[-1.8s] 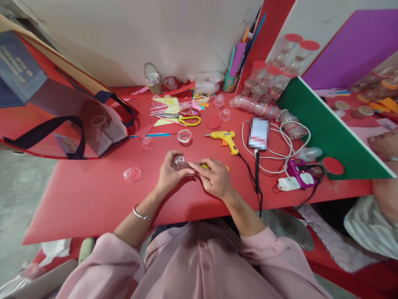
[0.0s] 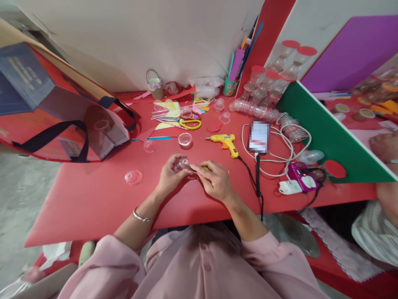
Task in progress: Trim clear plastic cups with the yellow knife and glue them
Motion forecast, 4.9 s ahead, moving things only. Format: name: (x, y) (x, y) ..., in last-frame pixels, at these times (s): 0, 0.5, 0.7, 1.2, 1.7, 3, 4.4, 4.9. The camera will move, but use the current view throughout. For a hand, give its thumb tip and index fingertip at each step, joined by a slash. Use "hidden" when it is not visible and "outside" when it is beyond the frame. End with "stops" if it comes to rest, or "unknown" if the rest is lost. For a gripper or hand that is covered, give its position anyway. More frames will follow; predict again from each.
yellow utility knife: (206, 169) (205, 169) (205, 169) (204, 169) (202, 171) (207, 190) (204, 181) (202, 183)
left hand: (193, 170)/(186, 158) (192, 170)/(186, 159) (190, 170)/(186, 159) (190, 170)/(185, 160) (189, 172)/(185, 160) (194, 177)/(194, 163) (190, 173)/(184, 163) unknown
right hand: (199, 173)/(190, 165) (198, 173)/(190, 160) (197, 173)/(188, 161) (199, 173)/(186, 162) (197, 174)/(186, 163) (204, 170)/(200, 162) (205, 184)/(200, 172) (203, 185)/(199, 175)

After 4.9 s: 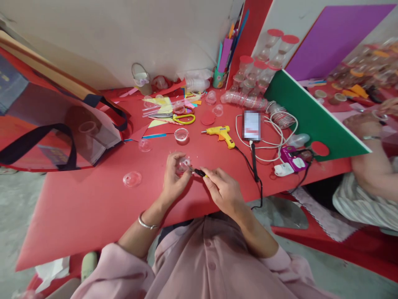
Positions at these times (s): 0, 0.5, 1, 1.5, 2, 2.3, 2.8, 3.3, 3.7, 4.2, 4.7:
right hand: (206, 178)/(201, 168) (206, 179)/(200, 169) (205, 178)/(200, 168) (204, 177)/(198, 168) (204, 177)/(200, 167) (205, 177)/(199, 168) (208, 176)/(202, 167) (211, 174)/(204, 172) (211, 174)/(204, 173) (210, 174)/(204, 175) (209, 175)/(206, 182)

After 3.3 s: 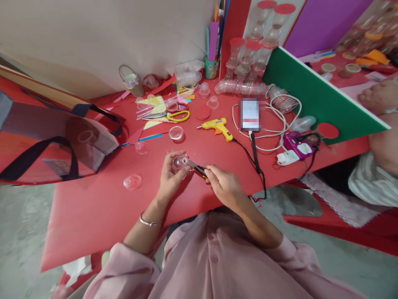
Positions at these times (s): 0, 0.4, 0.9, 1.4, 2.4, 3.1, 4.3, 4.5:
right hand: (207, 170)/(201, 169) (207, 170)/(201, 170) (206, 171)/(202, 172) (206, 172)/(204, 179) (206, 171)/(201, 179) (206, 172)/(201, 177) (208, 174)/(201, 162) (207, 176)/(200, 163)

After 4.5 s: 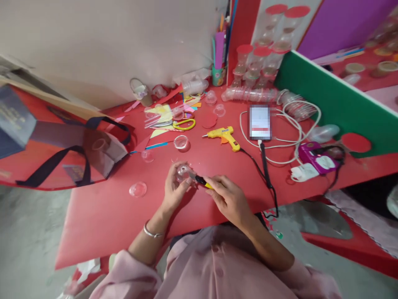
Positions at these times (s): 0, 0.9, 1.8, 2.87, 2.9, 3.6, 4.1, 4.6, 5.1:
left hand: (191, 178)/(186, 164) (197, 184)/(187, 167) (195, 182)/(186, 171) (197, 186)/(189, 172) stops

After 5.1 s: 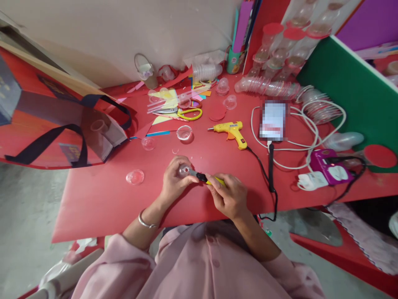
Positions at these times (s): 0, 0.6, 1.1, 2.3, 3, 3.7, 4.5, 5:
left hand: (199, 181)/(190, 168) (199, 183)/(188, 162) (200, 182)/(185, 161) (200, 184)/(190, 164) (198, 181)/(190, 167) (199, 180)/(191, 168) (198, 183)/(191, 166) (201, 183)/(188, 162)

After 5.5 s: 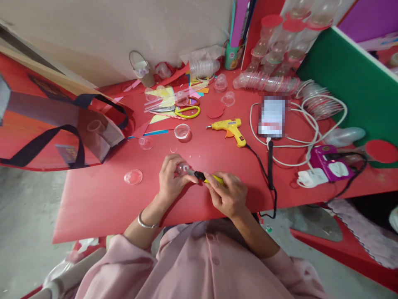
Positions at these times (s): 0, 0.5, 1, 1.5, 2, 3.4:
left hand: (199, 181)/(185, 164) (195, 181)/(185, 163) (197, 184)/(184, 160) (197, 180)/(186, 165) (194, 174)/(185, 156) (193, 177)/(186, 158)

